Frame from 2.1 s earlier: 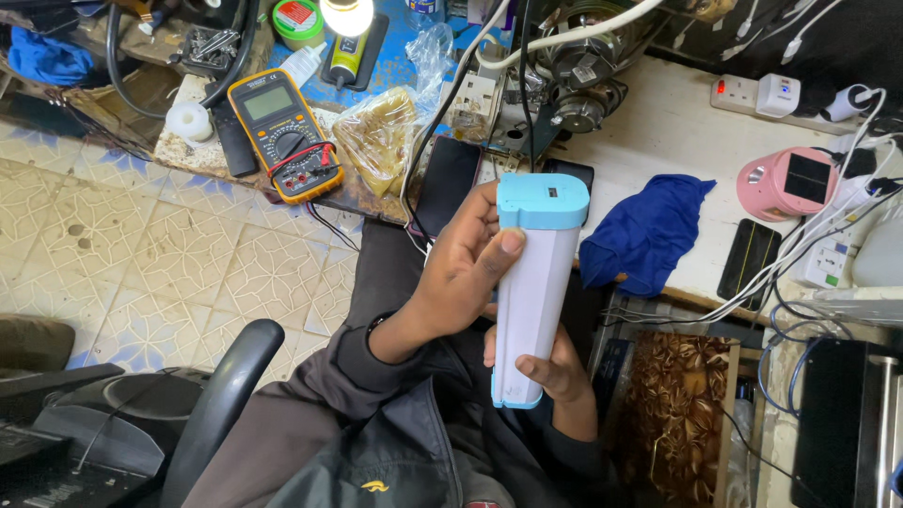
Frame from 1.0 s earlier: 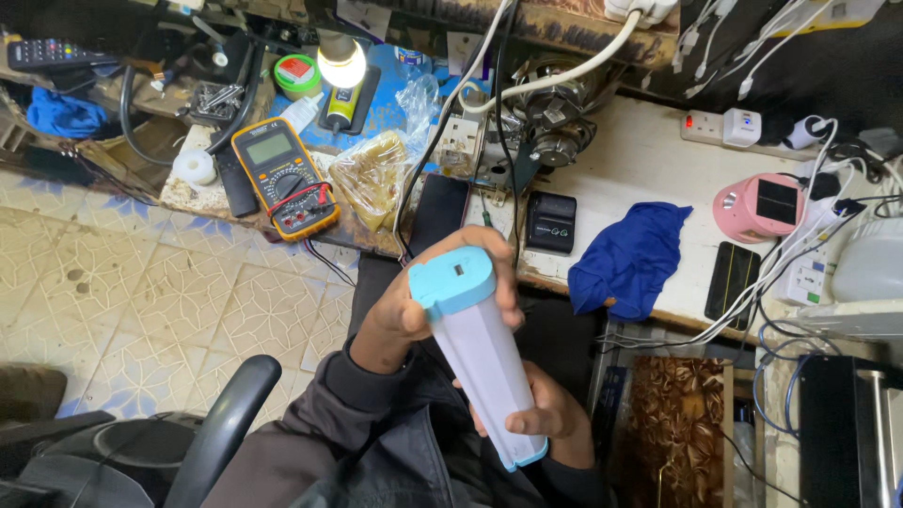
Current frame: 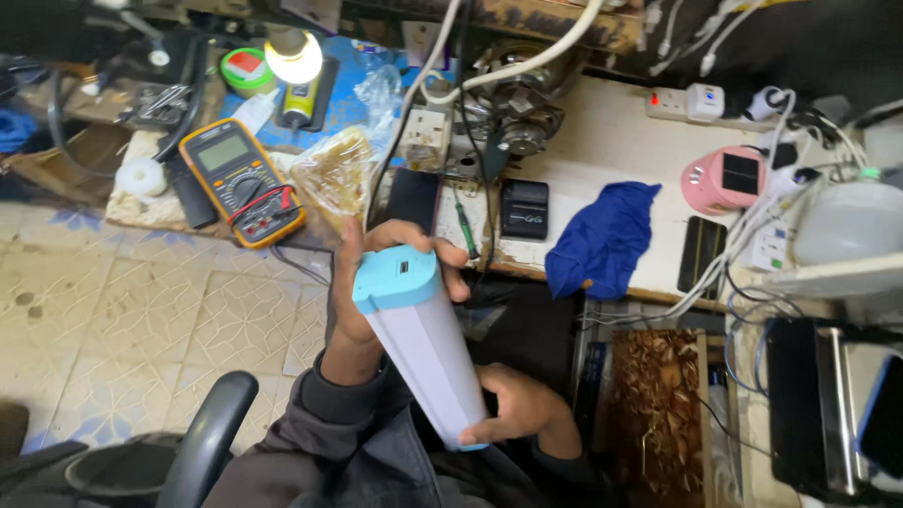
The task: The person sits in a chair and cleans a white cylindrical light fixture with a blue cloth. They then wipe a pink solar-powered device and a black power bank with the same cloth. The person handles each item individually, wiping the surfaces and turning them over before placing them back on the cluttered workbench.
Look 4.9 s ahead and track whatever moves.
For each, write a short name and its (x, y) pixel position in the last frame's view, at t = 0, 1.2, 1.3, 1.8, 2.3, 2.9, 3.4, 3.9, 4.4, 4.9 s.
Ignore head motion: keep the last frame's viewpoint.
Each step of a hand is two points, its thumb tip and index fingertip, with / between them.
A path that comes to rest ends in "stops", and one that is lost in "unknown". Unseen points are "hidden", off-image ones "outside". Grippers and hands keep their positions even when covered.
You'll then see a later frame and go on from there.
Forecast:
white tube light with light-blue ends: (427, 350) (888, 19) (895, 9) (829, 34) (825, 7) (802, 16) (813, 1) stops
blue cloth: (604, 240) (604, 240) (604, 240) (604, 240) (604, 240) (604, 240) (589, 228) (599, 187) stops
left hand: (351, 228)/(428, 258) (373, 324)/(382, 327) (373, 322)/(383, 323) (368, 321)/(378, 324) (364, 316)/(373, 317) (362, 315)/(370, 316) (371, 309)/(381, 309) (370, 299)/(378, 305) stops
right hand: (464, 445)/(446, 397) (823, 24)/outside (831, 11)/outside (761, 50)/(804, 55) outside outside/(838, 28) (573, 209)/(603, 189) (599, 154)/(620, 138) stops

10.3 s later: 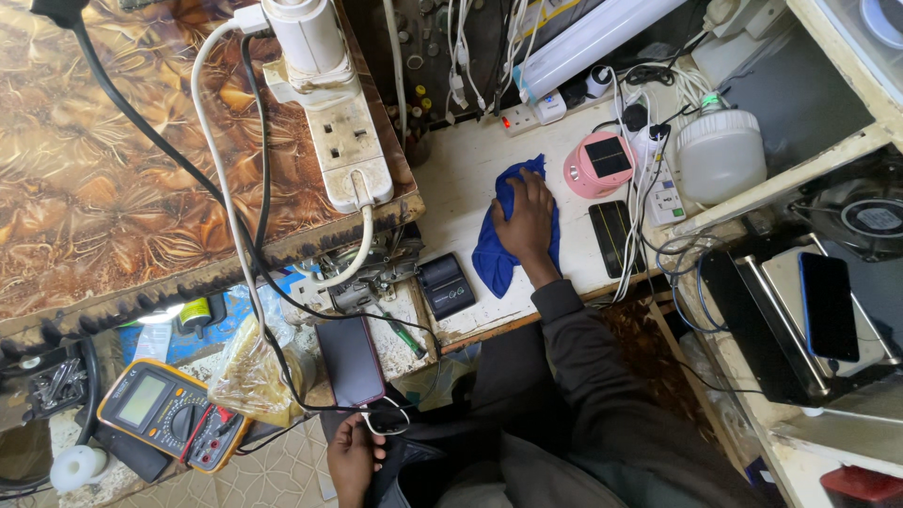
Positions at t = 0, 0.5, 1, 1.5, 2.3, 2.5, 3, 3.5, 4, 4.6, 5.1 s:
blue cloth: (511, 227) (512, 228) (514, 243) (489, 188) (494, 225) (511, 236) (529, 229) (533, 142) (534, 162) (541, 169) (531, 245)
right hand: (497, 205)/(508, 184) (498, 206)/(508, 185) (474, 247)/(489, 211) (481, 195)/(460, 162) (488, 229)/(468, 220) (512, 230)/(494, 219) (509, 235)/(491, 210) (526, 134)/(552, 82) (526, 153)/(551, 129) (519, 165)/(543, 138) (523, 249)/(519, 220)

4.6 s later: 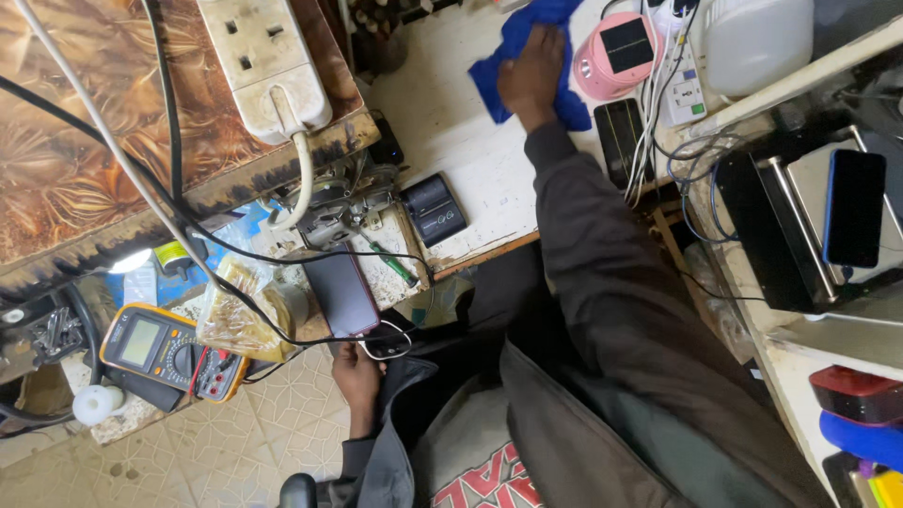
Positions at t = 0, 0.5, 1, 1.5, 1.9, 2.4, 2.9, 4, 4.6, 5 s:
blue cloth: (528, 65) (517, 162) (516, 161) (516, 161) (516, 161) (508, 172) (495, 205) (481, 246) (521, 283) (526, 249)
pink solar lamp: (617, 56) (617, 56) (559, 54) (562, 50) (490, 242) (458, 268) (499, 269) hidden (489, 225) (495, 232)
left hand: (360, 343)/(371, 353) (359, 349)/(369, 352) (361, 345)/(373, 357) (396, 383)/(408, 387) (406, 320)/(439, 269) (406, 268)/(452, 238) (494, 260)/(512, 232) (486, 243)/(450, 200) (430, 217)/(473, 210) (480, 255)/(448, 212)
right hand: (504, 61)/(532, 21) (511, 165)/(505, 131) (556, 99)/(573, 56) (570, 80)/(576, 42) (532, 302)/(504, 200) (479, 175)/(508, 145) (504, 229)/(501, 212) (470, 318)/(478, 265) (502, 317)/(513, 238) (493, 303)/(539, 211)

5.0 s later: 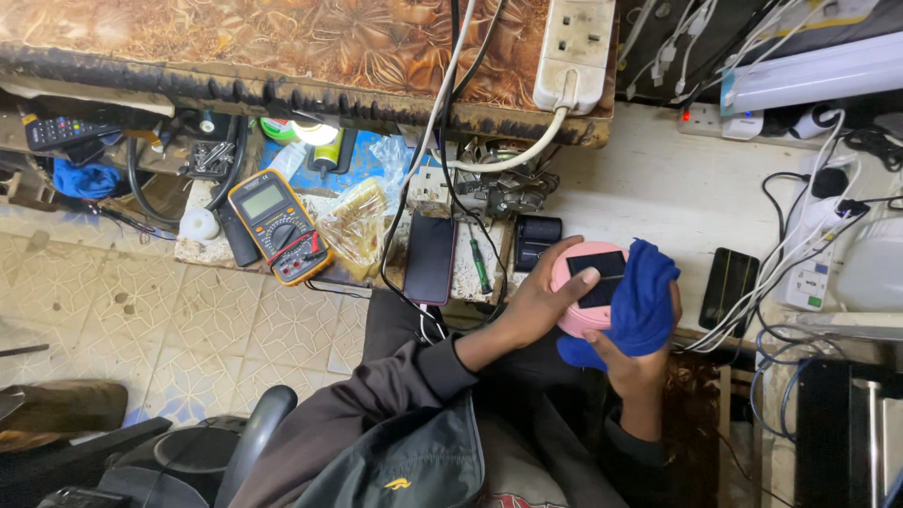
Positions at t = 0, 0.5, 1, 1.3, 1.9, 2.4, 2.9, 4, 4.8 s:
blue cloth: (638, 301) (618, 306) (675, 230) stops
pink solar lamp: (590, 286) (582, 279) (592, 273) (591, 278) (591, 277) (617, 280) (626, 276) stops
left hand: (593, 284)/(578, 240) (578, 271)/(569, 243) (568, 253)/(575, 253) (572, 262)/(574, 250) (572, 268)/(573, 242) (588, 278)/(583, 245) (593, 262)/(594, 237) (590, 270)/(594, 234) (583, 275)/(589, 238)
right hand: (575, 331)/(667, 276) (632, 303)/(640, 269) (608, 323)/(645, 248) (593, 324)/(644, 256) (590, 327)/(641, 259) (623, 312)/(643, 265) (634, 310)/(643, 268) (644, 308)/(661, 264) (640, 306)/(664, 256)

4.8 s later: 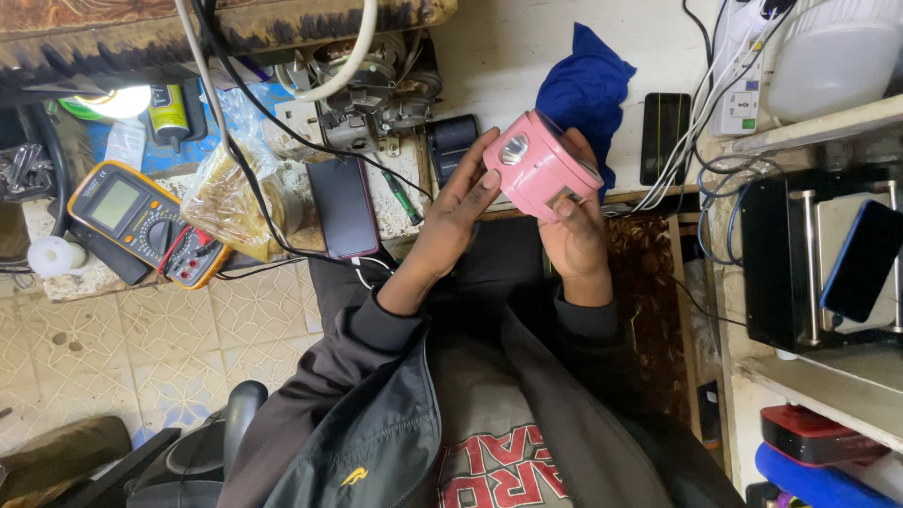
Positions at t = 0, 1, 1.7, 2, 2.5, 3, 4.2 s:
blue cloth: (584, 93) (578, 125) (587, 161) (654, 161) (686, 120) stops
pink solar lamp: (543, 168) (491, 195) (487, 213) (511, 182) (558, 127) outside outside
left hand: (494, 183)/(493, 135) (443, 173)/(489, 174) (464, 176)/(509, 178) (478, 156)/(521, 158) (499, 185)/(521, 171) (438, 306)/(463, 290) (442, 313)/(458, 300)
right hand: (558, 204)/(574, 135) (569, 140)/(592, 128) (550, 232)/(562, 194) (654, 175)/(684, 152) (542, 166)/(615, 100) outside (643, 147)/(679, 125)

